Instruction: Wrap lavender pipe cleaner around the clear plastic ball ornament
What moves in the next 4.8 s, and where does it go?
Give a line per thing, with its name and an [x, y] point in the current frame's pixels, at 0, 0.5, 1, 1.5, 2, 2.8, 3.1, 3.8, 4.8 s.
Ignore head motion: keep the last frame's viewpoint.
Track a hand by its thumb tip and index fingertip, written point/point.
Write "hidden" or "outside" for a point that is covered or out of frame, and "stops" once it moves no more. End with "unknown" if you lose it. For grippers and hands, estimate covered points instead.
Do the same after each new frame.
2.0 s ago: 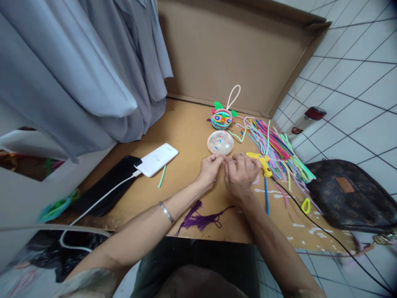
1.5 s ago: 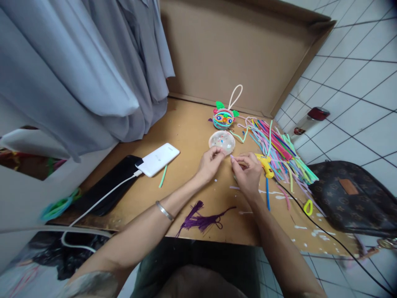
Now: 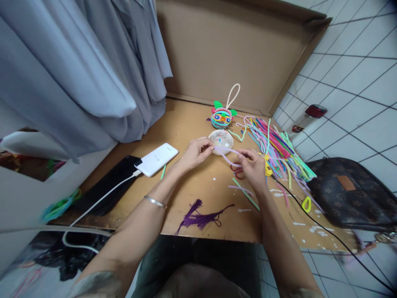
lavender pipe cleaner: [226, 156] [219, 156] [219, 152] [218, 156] [215, 152] [219, 156] stops
left hand: [213, 148]/[214, 152] [202, 146]/[203, 149] [200, 148]/[202, 152] [203, 145]/[204, 149] [201, 142]/[202, 146] [204, 146]/[206, 147] [206, 145]/[205, 146] [208, 145]/[204, 147] [207, 148]/[207, 148]
right hand: [237, 153]/[234, 153] [230, 156]/[234, 157] [233, 148]/[233, 149] [226, 148]/[230, 148] [220, 141]/[227, 140] [230, 149]/[232, 150] stops

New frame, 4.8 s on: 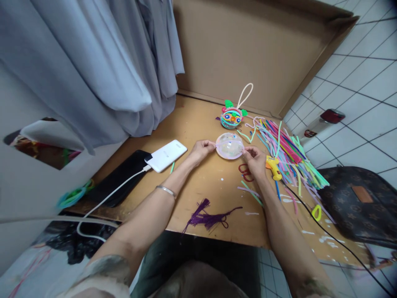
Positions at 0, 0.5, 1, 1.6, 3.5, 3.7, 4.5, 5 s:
clear plastic ball ornament: [230, 146] [229, 146] [230, 145] [232, 145] [229, 143] [231, 145] [230, 145] [240, 141]

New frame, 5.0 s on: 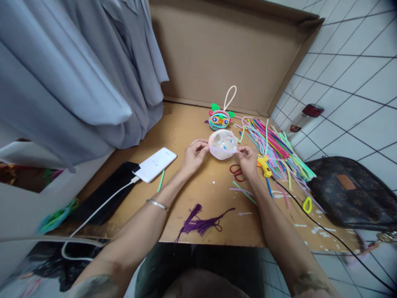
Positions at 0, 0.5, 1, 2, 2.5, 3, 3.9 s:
left hand: [210, 147]/[209, 150] [211, 148]/[211, 151] [209, 148]/[207, 150] [208, 146]/[204, 147] [205, 151]/[205, 150] [203, 151]/[204, 154] [209, 147]/[202, 148]

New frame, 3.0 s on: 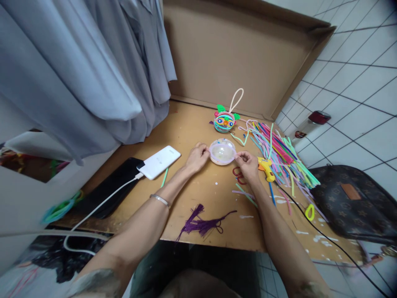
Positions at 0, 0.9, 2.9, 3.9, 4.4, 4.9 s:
lavender pipe cleaner: [223, 161] [223, 160] [218, 153] stops
left hand: [208, 152]/[208, 155] [213, 148]/[207, 148] [222, 153]/[216, 149] unknown
right hand: [234, 154]/[236, 158] [234, 155]/[236, 157] [225, 158]/[225, 158] [222, 159]/[228, 155] stops

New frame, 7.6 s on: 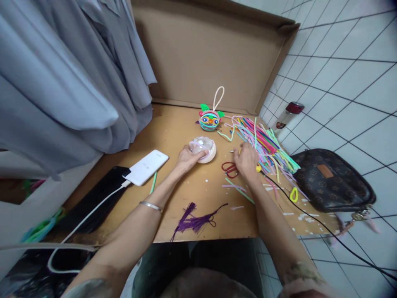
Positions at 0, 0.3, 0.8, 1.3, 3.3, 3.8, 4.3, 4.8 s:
yellow hot glue gun: [258, 168] [248, 155] [243, 143] [233, 146] [232, 146] [233, 145] [249, 153] [251, 158]
right hand: [233, 148]/[236, 148] [243, 159]/[253, 161] [239, 149]/[245, 149] [232, 153]/[236, 150] [233, 154]/[236, 153] [234, 152]/[237, 152] [245, 157]/[251, 159] [222, 151]/[218, 153]

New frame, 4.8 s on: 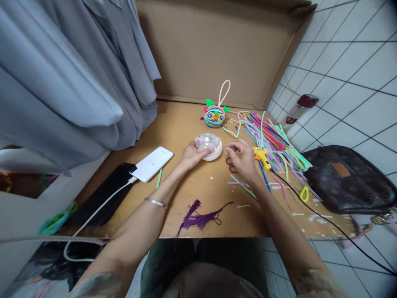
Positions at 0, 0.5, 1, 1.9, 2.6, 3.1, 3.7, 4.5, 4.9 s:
lavender pipe cleaner: [210, 147] [208, 148] [209, 149] [208, 150] [209, 156] [209, 156] [208, 156] [210, 151] [210, 151]
left hand: [212, 149]/[201, 145] [213, 149]/[201, 146] [213, 153]/[201, 145] [213, 153]/[203, 145] [200, 139]/[200, 148] [199, 144]/[199, 147] [201, 142]/[198, 147] [211, 145]/[206, 144] [210, 144]/[204, 139]
right hand: [227, 148]/[223, 150] [215, 147]/[213, 149] [217, 149]/[215, 151] [213, 148]/[214, 149] [217, 147]/[217, 148] stops

